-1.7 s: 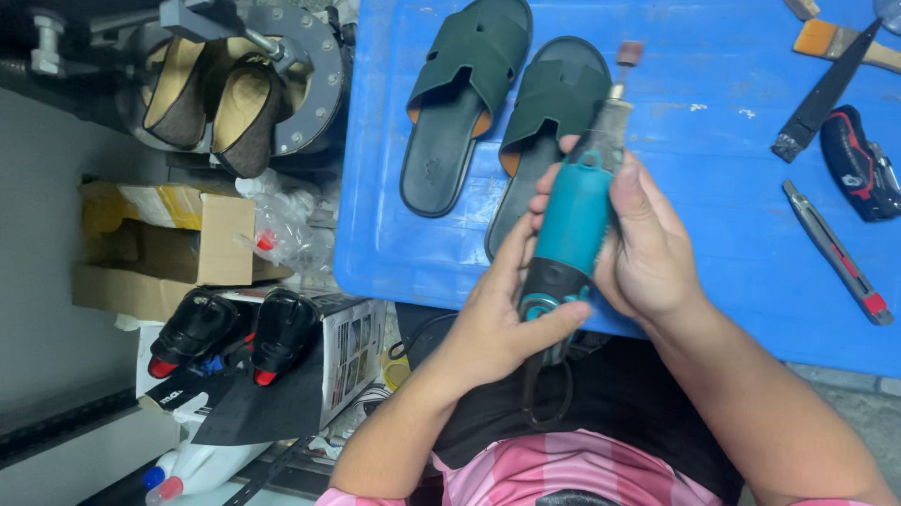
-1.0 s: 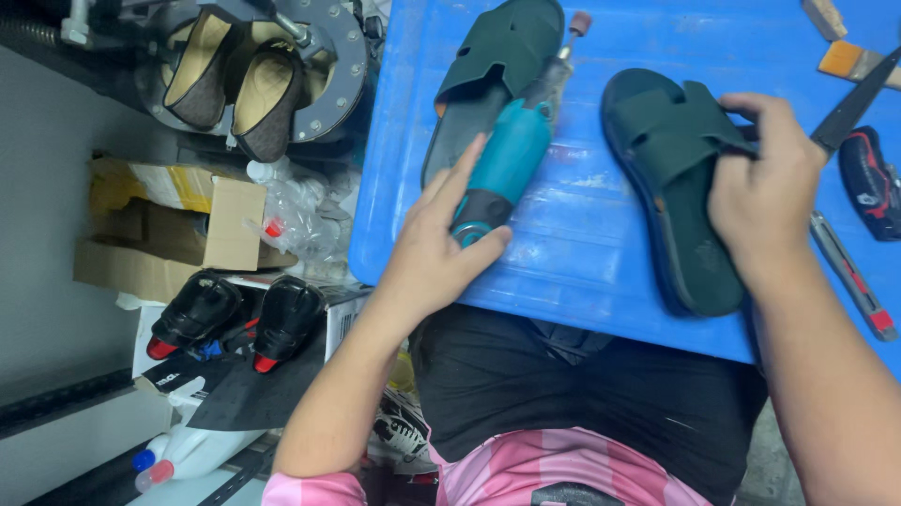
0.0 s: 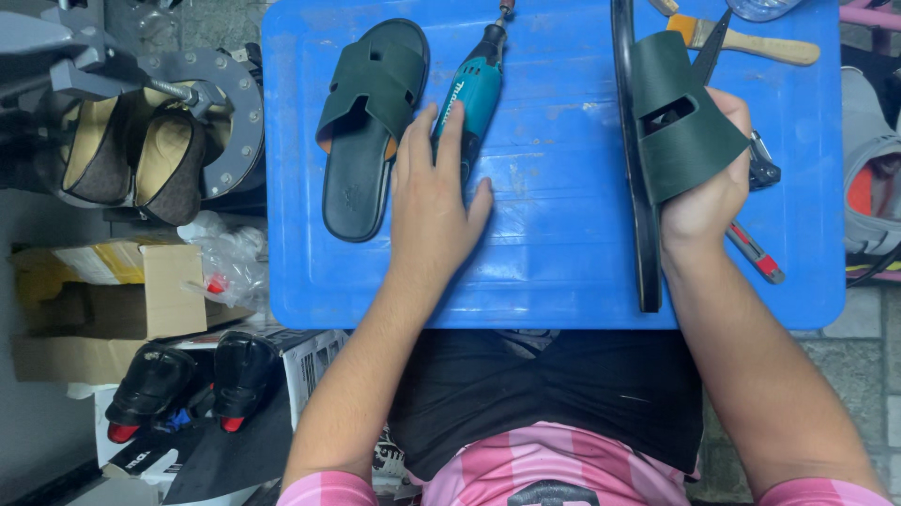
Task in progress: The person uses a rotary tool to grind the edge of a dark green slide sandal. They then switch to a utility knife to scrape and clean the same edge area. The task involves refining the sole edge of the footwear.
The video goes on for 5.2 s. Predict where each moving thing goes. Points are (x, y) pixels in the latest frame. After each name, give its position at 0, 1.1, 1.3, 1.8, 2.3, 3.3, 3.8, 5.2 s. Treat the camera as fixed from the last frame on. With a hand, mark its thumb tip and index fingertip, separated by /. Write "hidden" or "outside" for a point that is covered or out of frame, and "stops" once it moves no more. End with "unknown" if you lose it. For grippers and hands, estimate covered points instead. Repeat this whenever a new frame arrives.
teal rotary tool: (472, 101) (440, 100) stops
dark green slide sandal: (659, 148) (552, 161) (555, 162) (564, 163) (544, 171) (540, 176) stops
slim grey and red utility knife: (749, 247) (749, 247) (749, 247) (721, 210) (694, 216) (622, 317) (616, 315) (608, 313)
left hand: (485, 181)/(454, 101) (564, 196)/(571, 183) (560, 195)/(573, 185) (564, 206)/(577, 183) (554, 184)/(576, 214) (543, 183)/(577, 220) (549, 191)/(580, 223) (551, 201)/(575, 226)
right hand: (705, 117)/(687, 102) (598, 264)/(601, 208) (593, 263)/(595, 209) (690, 203)/(703, 186) (674, 215)/(689, 191) (598, 312)/(607, 288) (601, 318)/(612, 293) (604, 319)/(610, 294)

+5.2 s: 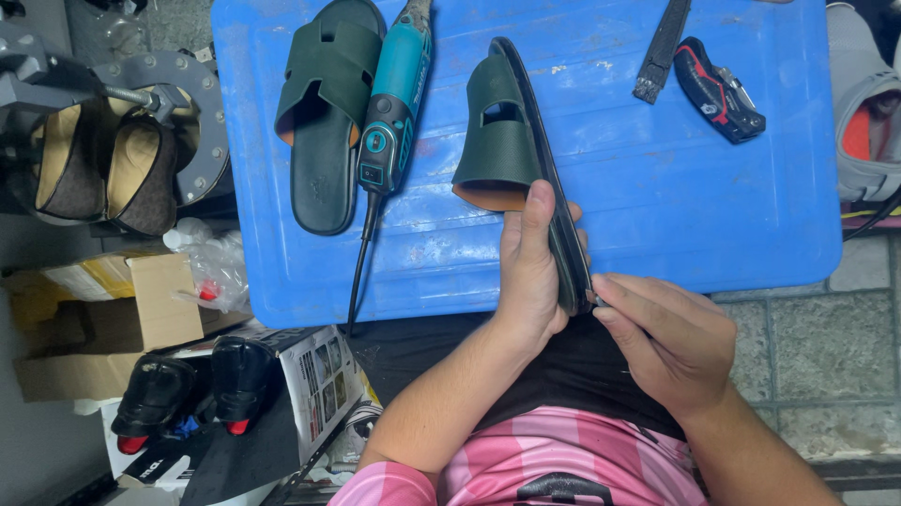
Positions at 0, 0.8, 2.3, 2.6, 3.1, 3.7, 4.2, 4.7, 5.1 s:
left hand: (531, 187)/(561, 211) (536, 192)/(563, 212) (546, 195)/(559, 204) (545, 195)/(560, 206) (545, 194)/(557, 206) (545, 199)/(555, 206) (541, 201)/(557, 211) stops

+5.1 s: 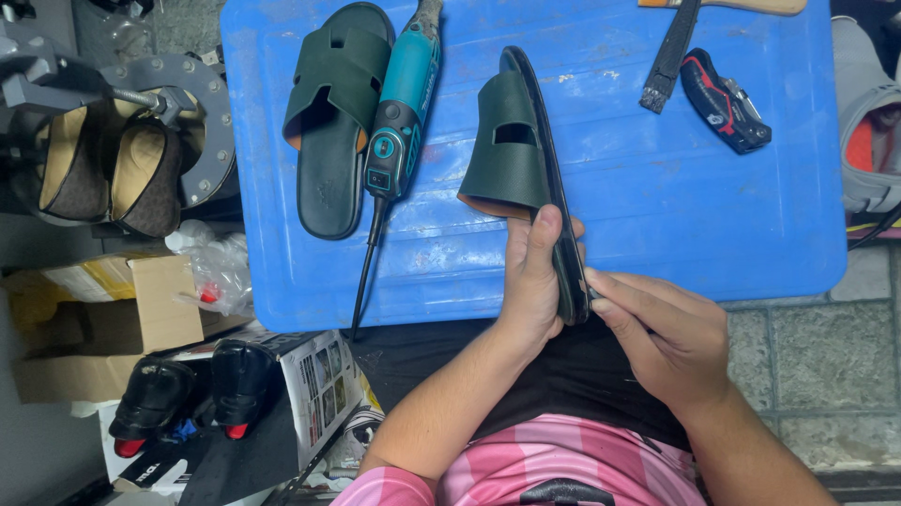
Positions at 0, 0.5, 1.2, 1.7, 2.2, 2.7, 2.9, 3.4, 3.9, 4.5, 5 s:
left hand: (544, 210)/(556, 211) (546, 213)/(562, 217) (572, 229)/(532, 235) (556, 202)/(558, 212) (531, 203)/(546, 205) (531, 202)/(543, 211) (532, 203)/(543, 214) (532, 205)/(545, 220) (535, 203)/(548, 219) stops
right hand: (598, 299)/(596, 270) (599, 297)/(595, 268) (592, 302)/(587, 272) (593, 308)/(590, 280) (586, 306)/(583, 281) (585, 305)/(582, 280) (586, 305)/(582, 278) stops

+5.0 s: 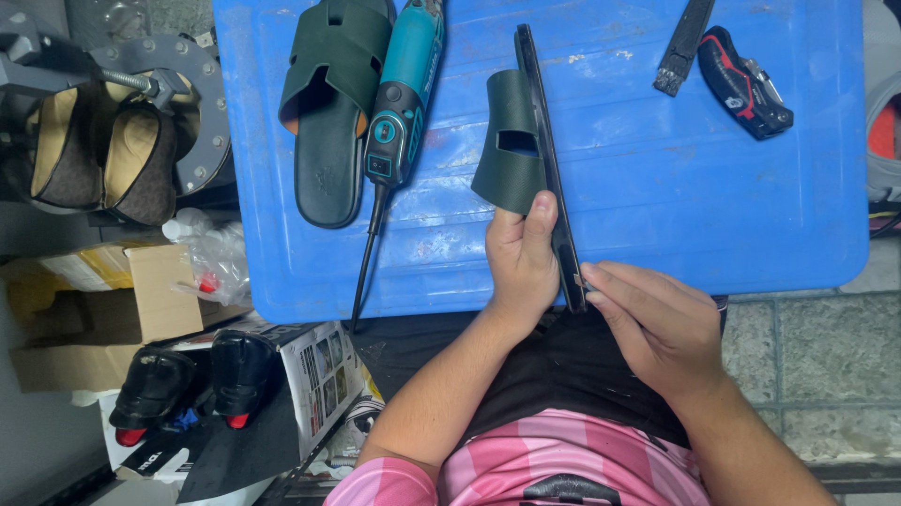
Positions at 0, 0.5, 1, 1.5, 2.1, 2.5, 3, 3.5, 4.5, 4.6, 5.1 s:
slim grey and red utility knife: (588, 287) (589, 285) (589, 284) (588, 282) (588, 279) (588, 278) (587, 275) (587, 274) (587, 270) stops
right hand: (590, 294)/(590, 265) (590, 291)/(590, 263) (591, 289)/(589, 263) (591, 288)/(590, 262) (591, 283)/(588, 256) (590, 281)/(587, 254) (591, 280)/(588, 252) (591, 277)/(588, 251) (591, 274)/(587, 249) stops

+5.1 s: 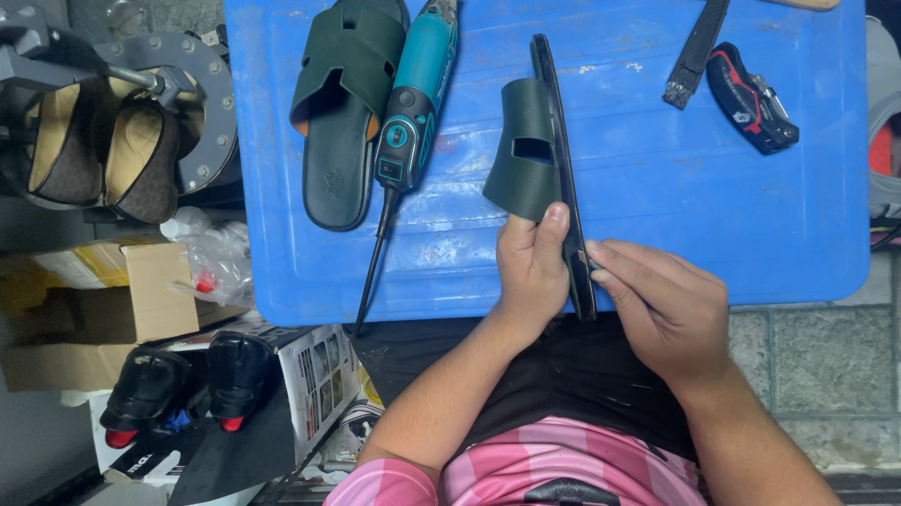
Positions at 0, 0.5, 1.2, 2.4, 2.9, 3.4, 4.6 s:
dark green slide sandal: (548, 176) (549, 175) (549, 176) (541, 231) stops
slim grey and red utility knife: (594, 264) (595, 261) (596, 259) (585, 311) (587, 309) (588, 305) (586, 288)
left hand: (558, 208)/(570, 219) (559, 206)/(570, 220) (561, 207)/(571, 221) (545, 263)/(555, 275) (546, 265)/(558, 274) (551, 266)/(562, 273) (553, 270)/(568, 274)
right hand: (596, 271)/(597, 243) (598, 267)/(596, 239) (599, 264)/(597, 237) (588, 319)/(584, 290) (588, 315)/(586, 286) (588, 312)/(586, 282) (589, 294)/(587, 265)

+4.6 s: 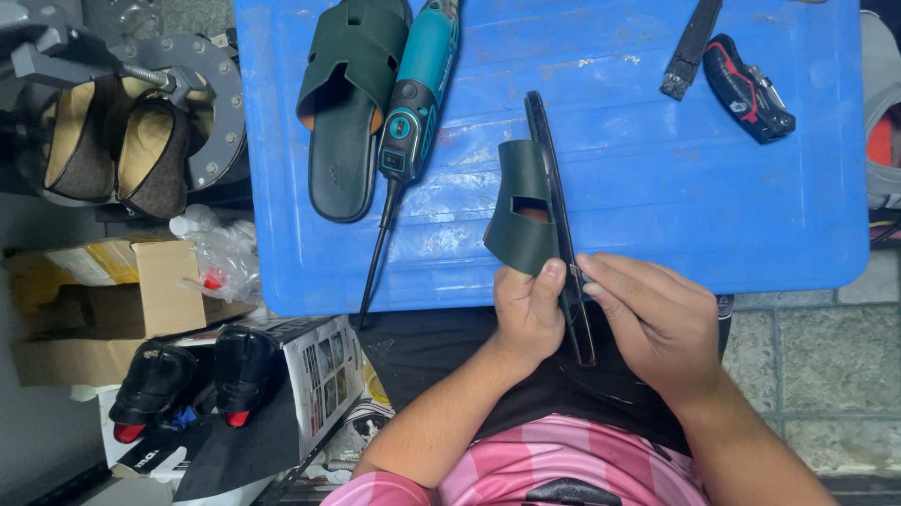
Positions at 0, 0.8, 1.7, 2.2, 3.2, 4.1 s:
slim grey and red utility knife: (587, 280) (639, 293) (583, 283) (583, 281) (584, 276) (584, 273)
right hand: (590, 286)/(588, 256) (614, 286)/(608, 256) (587, 290)/(580, 260) (587, 286)/(578, 257) (590, 281)/(581, 252) (592, 280)/(580, 250)

